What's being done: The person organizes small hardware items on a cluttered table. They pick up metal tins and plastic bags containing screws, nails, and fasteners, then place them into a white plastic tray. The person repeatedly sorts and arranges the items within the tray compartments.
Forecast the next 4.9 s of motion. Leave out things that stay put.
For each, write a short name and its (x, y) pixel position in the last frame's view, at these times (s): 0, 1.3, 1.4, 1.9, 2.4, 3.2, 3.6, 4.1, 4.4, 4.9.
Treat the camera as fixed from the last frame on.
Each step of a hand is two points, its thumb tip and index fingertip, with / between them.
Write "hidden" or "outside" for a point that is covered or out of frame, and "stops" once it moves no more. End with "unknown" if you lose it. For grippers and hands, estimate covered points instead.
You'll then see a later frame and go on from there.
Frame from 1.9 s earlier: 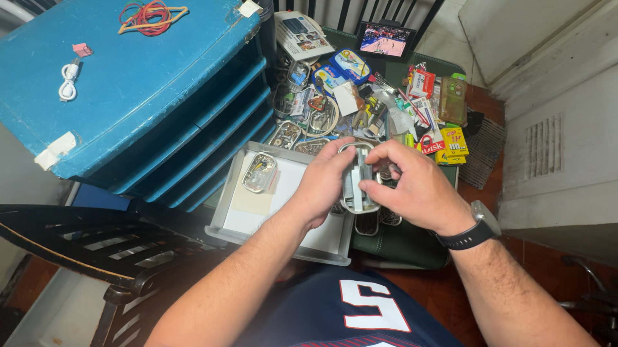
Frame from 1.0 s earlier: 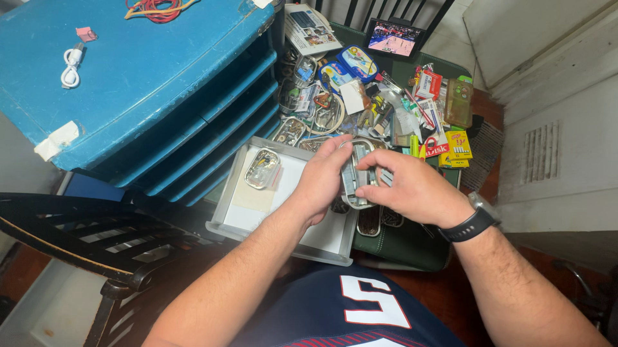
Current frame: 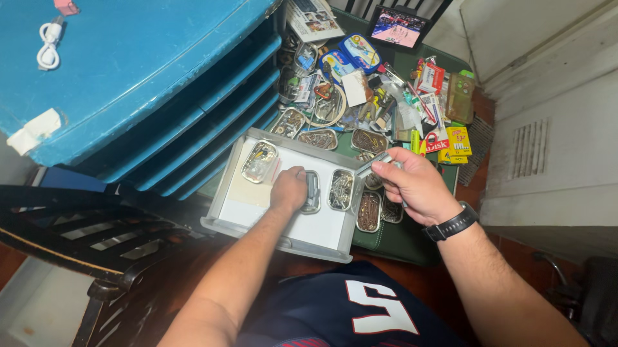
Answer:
bunch of long silver staple strips: (374, 166) (377, 189) (374, 185) (393, 174) (396, 166) (358, 156) hidden hidden hidden (319, 181)
left hand: (302, 174)/(301, 169) (360, 187)/(370, 193) (358, 177)/(373, 189) (382, 165)/(390, 167) (397, 172)/(410, 161) (313, 159)/(319, 154) (288, 177)/(297, 178) (289, 191)/(293, 184) (293, 187)/(296, 183) (315, 180)/(316, 176)
right hand: (378, 165)/(377, 163) (396, 187)/(393, 184) (399, 182)/(397, 176) (401, 194)/(410, 185) (386, 209)/(396, 193) (367, 148)/(363, 149) (311, 167)/(312, 168) (315, 177)/(320, 175) (310, 175)/(313, 175) (322, 177)/(325, 181)

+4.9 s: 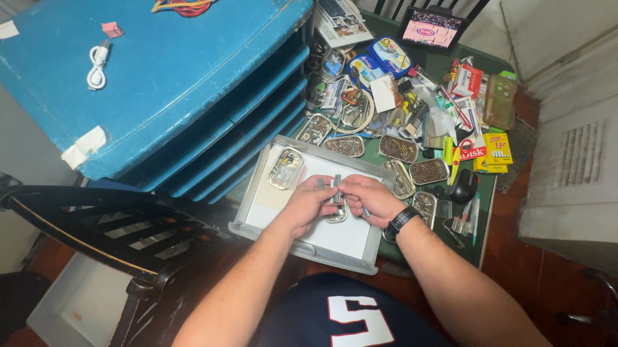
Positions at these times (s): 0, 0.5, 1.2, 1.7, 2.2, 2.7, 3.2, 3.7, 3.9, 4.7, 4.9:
bunch of long silver staple strips: (337, 189) (348, 183) (357, 179) (367, 187) (369, 183) (364, 184) (365, 182) (360, 183) (352, 184) (354, 171) (354, 167)
left hand: (333, 188)/(334, 184) (344, 182)/(346, 175) (359, 185)/(362, 173) (366, 190)/(372, 178) (363, 186)/(364, 172) (363, 184)/(369, 179) (362, 186)/(365, 177) (353, 174)/(356, 171) (345, 168)/(350, 166) (347, 157)/(361, 158) (346, 152)/(363, 152)
right hand: (341, 186)/(344, 189) (357, 176)/(356, 180) (366, 178)/(369, 182) (371, 183)/(373, 192) (381, 173)/(379, 182) (371, 181)/(372, 187) (375, 177)/(376, 184) (373, 183)/(375, 194) (362, 195)/(367, 198) (361, 192)/(372, 180) (363, 188)/(375, 175)

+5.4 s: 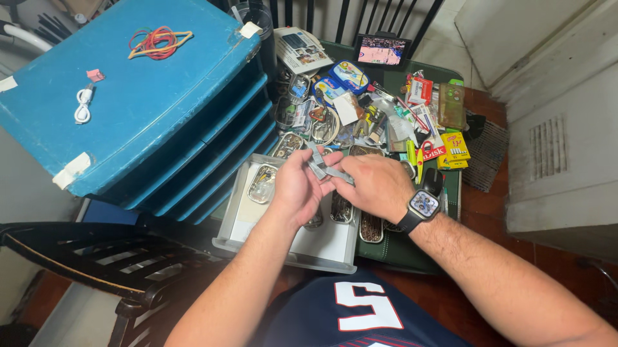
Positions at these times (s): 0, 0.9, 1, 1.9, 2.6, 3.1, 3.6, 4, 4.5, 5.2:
bunch of long silver staple strips: (322, 166) (329, 165) (330, 164) (331, 163) (319, 160) (333, 177) (315, 183) (306, 186) (319, 196) (318, 199)
left hand: (307, 151)/(322, 148) (322, 158)/(336, 156) (322, 158)/(337, 156) (322, 157)/(336, 154) (307, 152)/(320, 148) (337, 176)/(337, 170) (313, 170)/(316, 168) (307, 175)/(311, 174) (276, 200)/(277, 194) (296, 207)/(299, 211)
right hand: (334, 181)/(346, 173) (335, 185)/(337, 183) (335, 183)/(337, 183) (331, 184)/(339, 180) (340, 183)/(348, 180) (339, 188)/(347, 183) (325, 199)/(319, 157) (304, 208)/(304, 159) (314, 205)/(314, 189) (317, 209)/(319, 194)

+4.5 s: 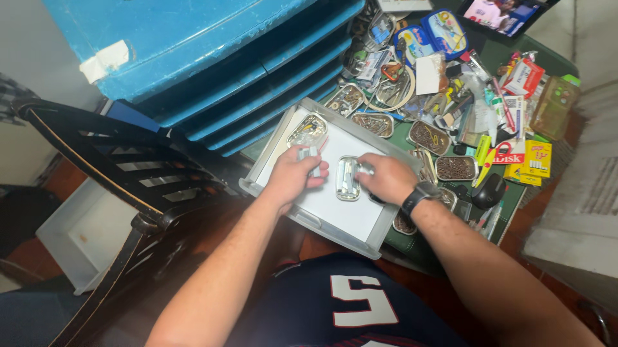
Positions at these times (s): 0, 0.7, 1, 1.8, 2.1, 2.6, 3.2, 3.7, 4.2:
left hand: (318, 159)/(319, 152) (335, 172)/(335, 177) (344, 173)/(339, 181) (342, 183)/(339, 186) (339, 183)/(335, 187) (338, 182)/(337, 184) (368, 174)/(370, 175) (321, 171)/(323, 172) (324, 175)/(326, 175)
right hand: (355, 177)/(359, 159) (355, 182)/(362, 166) (352, 178)/(361, 167) (358, 169)/(363, 168) (354, 163)/(360, 162) (350, 164)/(354, 161) (363, 169)/(373, 167) (363, 181)/(365, 178) (354, 188)/(356, 186)

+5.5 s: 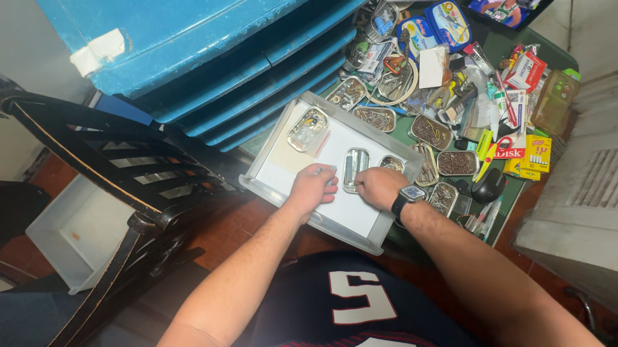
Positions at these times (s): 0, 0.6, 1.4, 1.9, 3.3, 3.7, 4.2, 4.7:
small open metal staple tin: (355, 171) (355, 170) (353, 194) (341, 194) (335, 194) stops
bunch of long silver staple strips: hidden (361, 181) (346, 193) (337, 199) (361, 162) (362, 159) (365, 160) (362, 171)
left hand: (333, 171)/(334, 171) (333, 168)/(335, 168) (337, 185)/(339, 187) (325, 181)/(324, 183) (359, 159)/(359, 152) (357, 151)/(358, 142) (358, 155)/(359, 144) (351, 164)/(353, 148)
right hand: (359, 189)/(358, 188) (355, 188)/(358, 186) (351, 211)/(353, 206) (336, 206)/(343, 205) (368, 162)/(369, 156) (368, 159)/(367, 148) (367, 153)/(370, 150) (354, 185)/(359, 154)

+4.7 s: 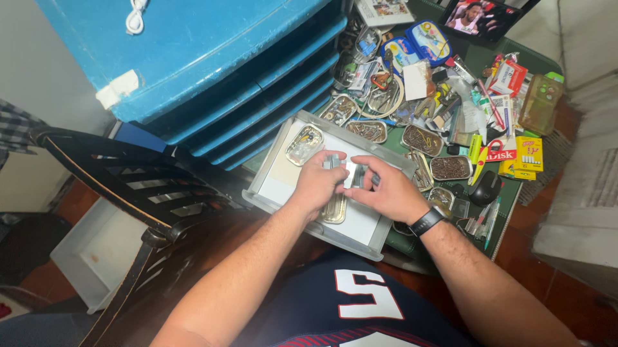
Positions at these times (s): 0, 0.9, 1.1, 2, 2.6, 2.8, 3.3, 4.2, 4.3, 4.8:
bunch of long silver staple strips: (355, 176) (346, 199) (336, 197) (334, 196) (375, 191) (365, 191) (342, 195) (329, 183) (333, 182) (339, 186)
left hand: (345, 171)/(346, 156) (321, 188)/(322, 179) (310, 189)/(312, 181) (329, 194)/(321, 188) (327, 184)/(319, 181) (326, 189)/(327, 183) (324, 190)/(325, 181) (321, 158)/(338, 169) (323, 153)/(344, 166) (338, 157)/(349, 170)
right hand: (349, 190)/(351, 160) (340, 212)/(344, 187) (333, 207)/(339, 191) (341, 203)/(345, 202) (376, 177)/(363, 170) (366, 185)/(355, 174) (338, 190)/(338, 184) (333, 202)/(332, 165) (333, 204)/(331, 164) (335, 204)/(337, 171)

